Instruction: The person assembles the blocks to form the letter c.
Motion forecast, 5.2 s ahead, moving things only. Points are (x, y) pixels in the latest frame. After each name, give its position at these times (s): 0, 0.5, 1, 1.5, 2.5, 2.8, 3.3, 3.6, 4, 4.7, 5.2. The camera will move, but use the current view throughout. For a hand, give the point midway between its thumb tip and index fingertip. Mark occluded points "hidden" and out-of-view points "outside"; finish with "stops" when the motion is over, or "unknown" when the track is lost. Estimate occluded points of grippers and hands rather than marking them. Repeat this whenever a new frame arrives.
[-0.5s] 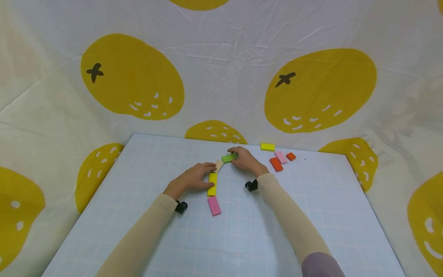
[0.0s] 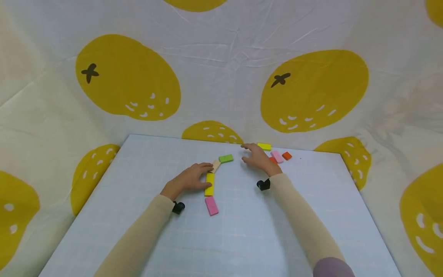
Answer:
long red block: (273, 160) (273, 160) (273, 163) (273, 162) (270, 165) (265, 169) (256, 174) (251, 183) (246, 190) (237, 204) (236, 204)
right hand: (241, 153) (265, 156) (274, 162) (274, 165) (273, 167) (268, 171) (257, 178) (251, 187) (246, 195) (237, 209) (234, 208)

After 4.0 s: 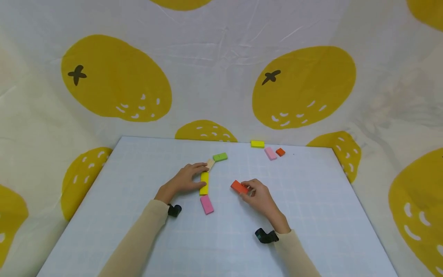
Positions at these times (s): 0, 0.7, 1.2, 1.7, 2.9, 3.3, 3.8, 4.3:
long red block: (239, 188) (232, 203) (230, 203) (226, 211) (221, 217) stops
right hand: (240, 193) (232, 208) (228, 206) (224, 214) (219, 220) stops

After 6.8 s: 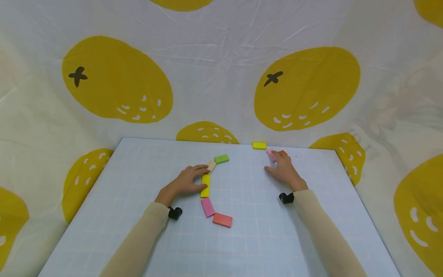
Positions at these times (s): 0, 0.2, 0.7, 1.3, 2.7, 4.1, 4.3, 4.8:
light pink block: (271, 155) (271, 155) (271, 155) (270, 154) (264, 151) (244, 153) (242, 154) (237, 156)
right hand: (269, 160) (270, 158) (270, 155) (271, 153) (263, 150) (242, 154) (240, 155) (235, 156)

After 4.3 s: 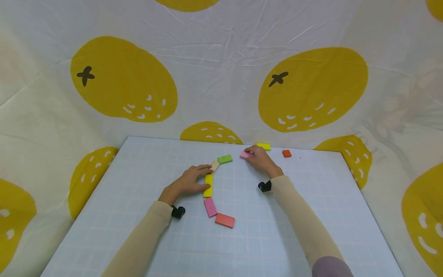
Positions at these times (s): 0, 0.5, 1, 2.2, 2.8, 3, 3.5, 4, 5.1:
right hand: (243, 155) (239, 156) (237, 157) (235, 158) (236, 158) (236, 158) (247, 150) (256, 148) (263, 150)

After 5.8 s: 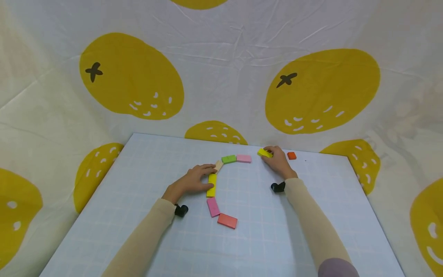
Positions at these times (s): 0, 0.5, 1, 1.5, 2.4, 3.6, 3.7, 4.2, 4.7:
yellow block: (265, 153) (262, 155) (261, 166) (259, 186) (257, 206) (255, 226) stops
right hand: (263, 154) (260, 155) (259, 166) (255, 186) (253, 208) (249, 229) stops

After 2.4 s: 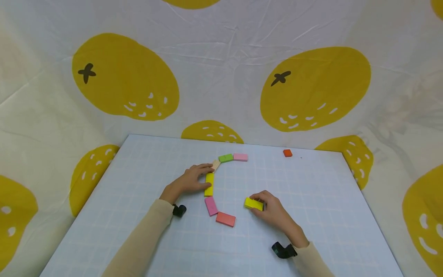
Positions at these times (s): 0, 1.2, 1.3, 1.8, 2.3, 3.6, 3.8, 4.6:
yellow block: (254, 204) (251, 223) (251, 223) (251, 224) (248, 224) (246, 221) stops
right hand: (250, 206) (247, 227) (247, 227) (246, 227) (244, 227) (241, 225) stops

